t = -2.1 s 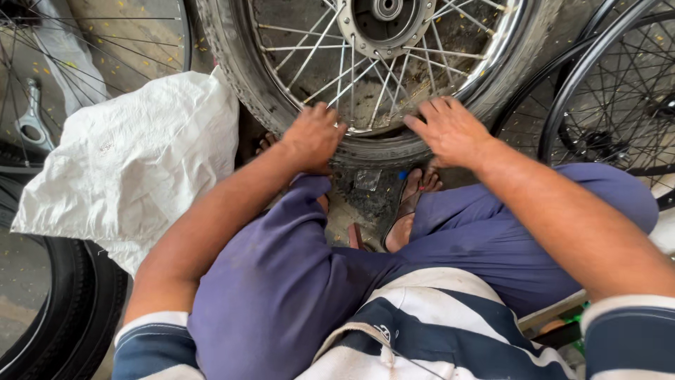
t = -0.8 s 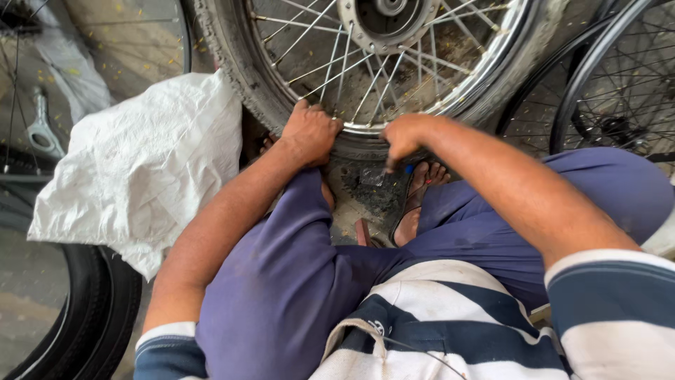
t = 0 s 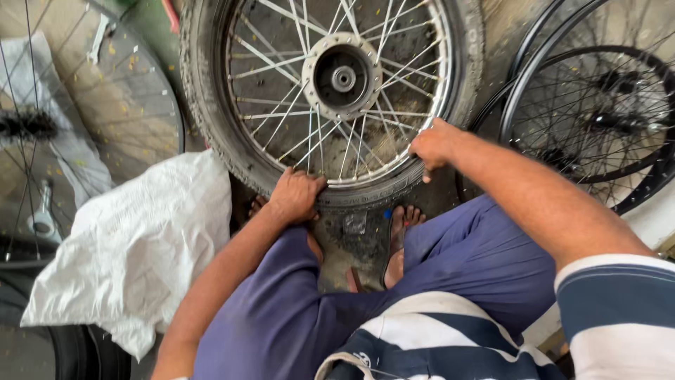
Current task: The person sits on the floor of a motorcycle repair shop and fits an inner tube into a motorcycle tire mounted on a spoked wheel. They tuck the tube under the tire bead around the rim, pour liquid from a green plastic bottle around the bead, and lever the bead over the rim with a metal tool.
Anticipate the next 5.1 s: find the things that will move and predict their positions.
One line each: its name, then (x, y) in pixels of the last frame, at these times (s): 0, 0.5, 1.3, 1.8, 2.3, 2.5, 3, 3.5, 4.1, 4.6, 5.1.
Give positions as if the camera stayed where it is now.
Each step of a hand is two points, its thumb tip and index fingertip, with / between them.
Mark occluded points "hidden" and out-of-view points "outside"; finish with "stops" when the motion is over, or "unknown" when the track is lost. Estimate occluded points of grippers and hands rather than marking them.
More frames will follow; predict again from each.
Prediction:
spoked motorcycle wheel with tire: (343, 78) (337, 58) (336, 60) (333, 63) (335, 66) (333, 65) (338, 63) (333, 59) (332, 59) (314, 57) (317, 60)
green plastic bottle with blue cap: hidden outside outside outside outside outside outside outside (641, 25) (612, 15) (594, 10)
left hand: (316, 217)/(319, 184) (309, 197)/(311, 156) (228, 58)/(205, 31) (241, 113)/(169, 79) (239, 114)/(173, 85) (240, 116)/(173, 90) outside outside (499, 111)/(465, 72) (397, 174)/(408, 137) (435, 166)/(431, 109)
right hand: (425, 178)/(417, 159) (376, 193)/(362, 156) (369, 159)/(383, 128) (355, 147)/(381, 119) (350, 129)/(377, 114) (351, 127)/(377, 111) (353, 128)/(380, 110) (346, 130)/(371, 95) outside (599, 12)/outside (548, 29)/outside

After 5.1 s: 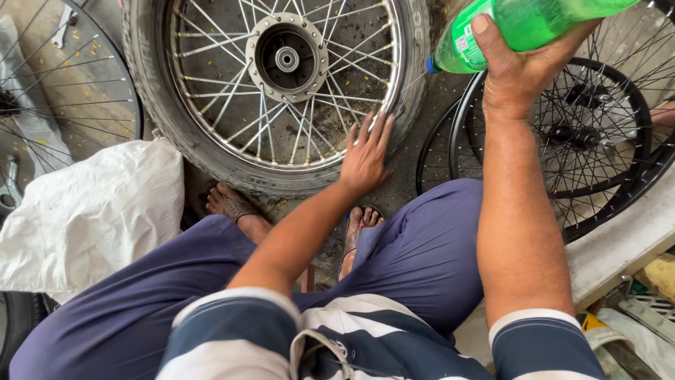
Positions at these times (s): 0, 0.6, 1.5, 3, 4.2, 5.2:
green plastic bottle with blue cap: (527, 21) (524, 24) (536, 20) (540, 22) (542, 24) (561, 17)
left hand: (394, 171)/(389, 114) (408, 160)/(392, 107) (391, 176)/(386, 120) (395, 172)/(384, 117) (426, 129)/(406, 74) (409, 145)/(402, 89)
right hand: (484, 39)/outside (480, 38)/outside (483, 41)/(586, 1) (483, 39)/(588, 4) (482, 42)/(587, 6) (498, 35)/(604, 8)

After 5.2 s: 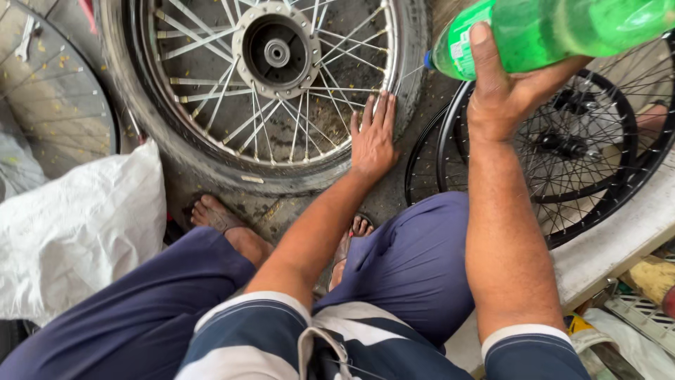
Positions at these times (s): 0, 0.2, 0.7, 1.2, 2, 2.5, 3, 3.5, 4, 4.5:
spoked motorcycle wheel with tire: (276, 53) (277, 52) (279, 51) (279, 48) (279, 48) (278, 45) (279, 43) (279, 50) (281, 41) (284, 40)
green plastic bottle with blue cap: (548, 32) (533, 37) (538, 31) (544, 25) (536, 32) (522, 36) (518, 36) (494, 44) (515, 33) (532, 32)
left hand: (397, 152)/(389, 95) (400, 155)/(386, 103) (401, 155)/(387, 100) (413, 134)/(400, 71) (400, 149)/(386, 100) (399, 142)/(396, 79) (382, 167)/(379, 116) (331, 196)/(330, 157) (363, 184)/(365, 137) (396, 164)/(391, 102)
right hand: (485, 49)/(592, 23) (479, 53)/(590, 28) (483, 48)/(590, 19) (479, 46)/(583, 16) (475, 50)/(578, 20) (463, 55)/(561, 20) (462, 58)/(564, 17) (461, 63)/(567, 21) (462, 59)/(574, 14) (480, 48)/(596, 11)

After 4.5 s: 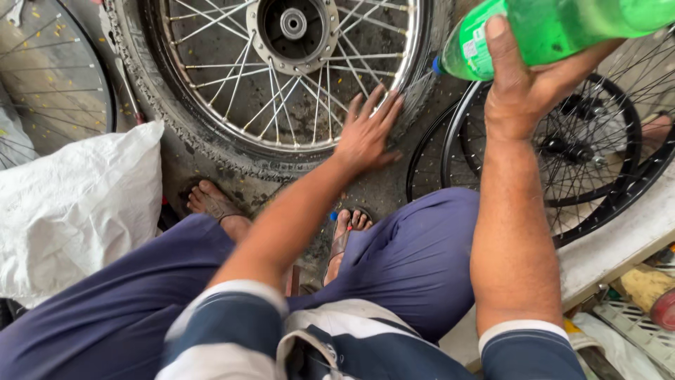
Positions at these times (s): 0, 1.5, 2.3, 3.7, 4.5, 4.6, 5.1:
spoked motorcycle wheel with tire: (293, 23) (295, 15) (300, 7) (310, 10) (314, 2) stops
green plastic bottle with blue cap: (554, 30) (584, 38) (594, 35) (595, 42) (609, 39) (612, 36) (618, 34)
left hand: (400, 159)/(399, 95) (409, 139)/(408, 83) (392, 129)/(406, 82) (373, 162)/(386, 114) (423, 137)/(421, 78) (398, 153)/(406, 97) (400, 147)/(409, 95)
right hand: (499, 43)/(622, 12) (520, 46)/(643, 30) (524, 47)/(643, 34) (532, 50)/(650, 42) (541, 48)/(657, 46) stops

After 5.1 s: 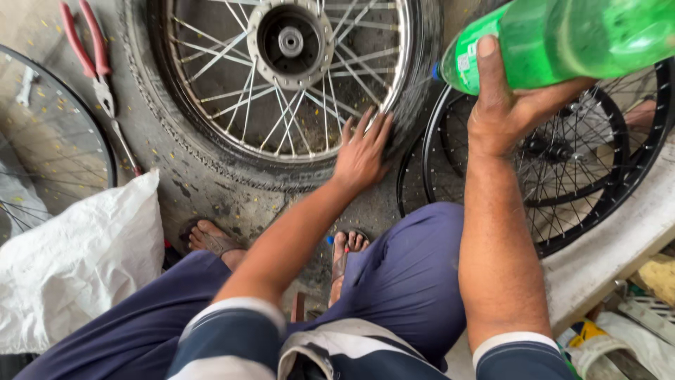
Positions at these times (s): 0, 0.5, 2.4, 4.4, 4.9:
green plastic bottle with blue cap: (559, 40) (558, 41) (485, 286) hidden hidden
left hand: (386, 165)/(386, 116) (370, 183)/(363, 149) (47, 201)/outside (53, 199)/outside (49, 191)/(4, 182)
right hand: (490, 61)/(603, 45) (532, 25)/(619, 29) (463, 286)/(474, 266) unknown

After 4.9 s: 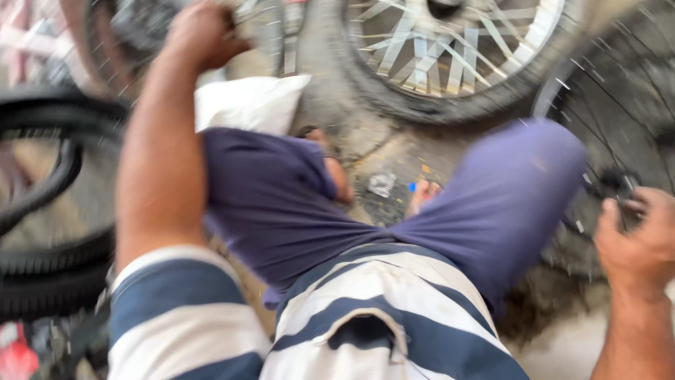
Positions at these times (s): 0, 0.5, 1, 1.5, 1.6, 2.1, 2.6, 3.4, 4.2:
red-handled metal lever tool: (291, 58) (291, 58) (297, 63) (353, 89) (365, 101) (391, 110) (420, 90) (396, 54) (389, 73)
left hand: (246, 49)/(226, 35) (293, 70)/(285, 67) (299, 66)/(299, 70) (352, 91)/(354, 83) (361, 101)/(359, 92) (347, 81)/(366, 67) (342, 64)/(365, 45) (345, 45)/(363, 38) (353, 68)/(359, 64)
right hand: (612, 215)/(623, 211) (417, 134)/(422, 122) (401, 175)/(403, 156) (355, 129)/(367, 108) (367, 131)/(371, 120) (396, 129)/(399, 127) (420, 94)/(420, 89) (406, 55)/(406, 56) (392, 70)/(391, 74)

